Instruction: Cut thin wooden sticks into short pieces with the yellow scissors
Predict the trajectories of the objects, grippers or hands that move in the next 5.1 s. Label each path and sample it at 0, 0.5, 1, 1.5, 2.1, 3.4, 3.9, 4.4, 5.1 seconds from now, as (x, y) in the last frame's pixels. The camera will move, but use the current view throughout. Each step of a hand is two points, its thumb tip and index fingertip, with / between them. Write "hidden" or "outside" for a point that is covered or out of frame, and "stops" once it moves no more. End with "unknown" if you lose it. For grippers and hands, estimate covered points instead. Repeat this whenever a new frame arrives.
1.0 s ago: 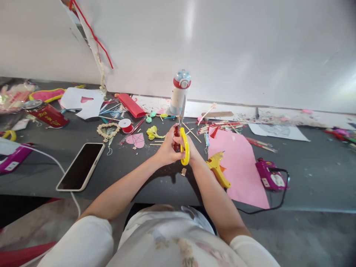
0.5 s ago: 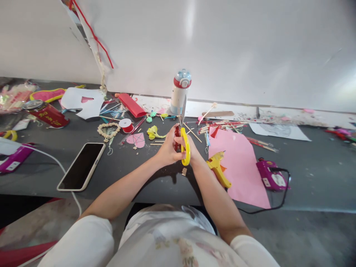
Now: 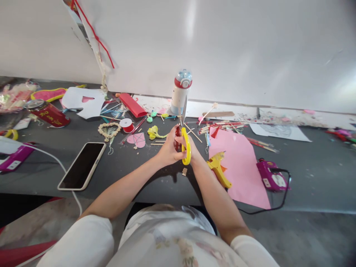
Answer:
yellow and red handled scissors: (182, 132) (182, 130) (172, 130) (173, 131) (175, 130) (170, 132) (171, 133) (172, 131) (173, 131)
left hand: (188, 153)/(180, 125) (188, 153)/(179, 122) (178, 138)/(169, 117) (179, 139)/(171, 125) (179, 144)/(176, 140) (167, 128)/(165, 122) (164, 126)/(165, 125) (165, 125)/(164, 127) (160, 122)/(160, 125)
right hand: (174, 137)/(176, 140) (174, 136)/(175, 136) (174, 138)/(175, 137) (172, 140)/(174, 139) (174, 140)/(173, 137) (169, 138)/(172, 142) stops

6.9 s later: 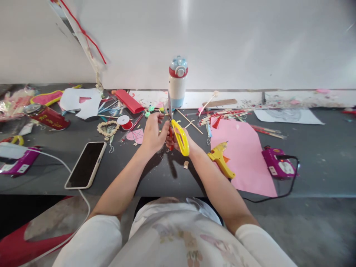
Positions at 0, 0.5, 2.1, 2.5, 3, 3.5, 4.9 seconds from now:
yellow and red handled scissors: (172, 124) (178, 120) (176, 123) (175, 121) (172, 125) (170, 123) (182, 120)
thin wooden stick: (165, 115) hidden hidden hidden hidden hidden (167, 122)
left hand: (168, 122)/(164, 116) (186, 142)/(176, 116) (186, 141)/(182, 120) (180, 136)/(165, 113) (163, 127)/(166, 128) (171, 131)/(162, 118) (169, 125)/(166, 116)
right hand: (170, 128)/(170, 135) (177, 124)/(171, 130) (171, 125)/(170, 129) (172, 127)/(175, 132) (167, 133)/(173, 132) (171, 129)/(176, 133) (174, 127)/(173, 132)

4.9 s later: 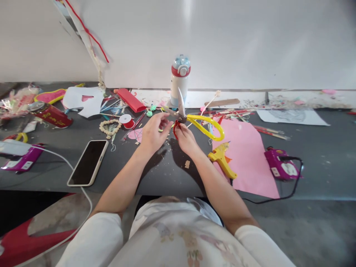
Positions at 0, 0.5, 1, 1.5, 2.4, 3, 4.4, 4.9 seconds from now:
yellow and red handled scissors: (184, 119) (172, 128) (172, 127) (172, 127) (172, 128) (171, 127) (179, 123) (179, 123)
thin wooden stick: (170, 122) (167, 120) (169, 116) (167, 119) (165, 118) (167, 112) hidden hidden
left hand: (171, 124)/(169, 116) (168, 123)/(167, 119) (165, 120)/(166, 119) (163, 123)/(167, 120) (163, 121)/(165, 122) (162, 121)/(165, 122) (189, 144)/(180, 118) (191, 147)/(182, 120)

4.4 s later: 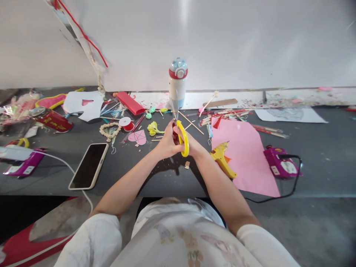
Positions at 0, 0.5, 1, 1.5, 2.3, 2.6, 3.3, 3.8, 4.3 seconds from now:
yellow and red handled scissors: (178, 125) (178, 125) (173, 124) (170, 125) (169, 124) (173, 123) (170, 127) stops
left hand: (188, 145)/(178, 119) (190, 147)/(181, 122) (180, 134)/(167, 111) (164, 125)/(168, 126) (169, 129)/(162, 114) (161, 122)/(163, 114) (160, 120)/(162, 122) (162, 121)/(162, 122) (163, 122)/(164, 123)
right hand: (172, 127)/(171, 131) (173, 127)/(170, 132) (174, 130)/(176, 132) (167, 136)/(173, 134) (173, 131)/(174, 133) (174, 125)/(174, 133) (170, 129)/(171, 138) (169, 129)/(171, 138) (172, 126)/(170, 137)

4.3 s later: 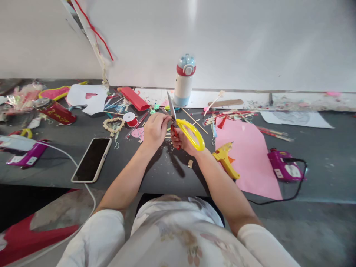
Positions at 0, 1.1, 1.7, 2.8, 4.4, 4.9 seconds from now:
yellow and red handled scissors: (176, 123) (176, 123) (175, 123) (184, 119) (170, 126) (178, 123)
left hand: (169, 119)/(169, 120) (169, 119)/(170, 118) (169, 119)/(170, 118) (186, 135)/(182, 114) (166, 118)/(167, 120) (170, 120)/(170, 120)
right hand: (178, 124)/(175, 135) (178, 120)/(174, 134) (175, 131)/(171, 135) (179, 124)/(180, 130) (172, 137)/(172, 133) (170, 132)/(176, 135)

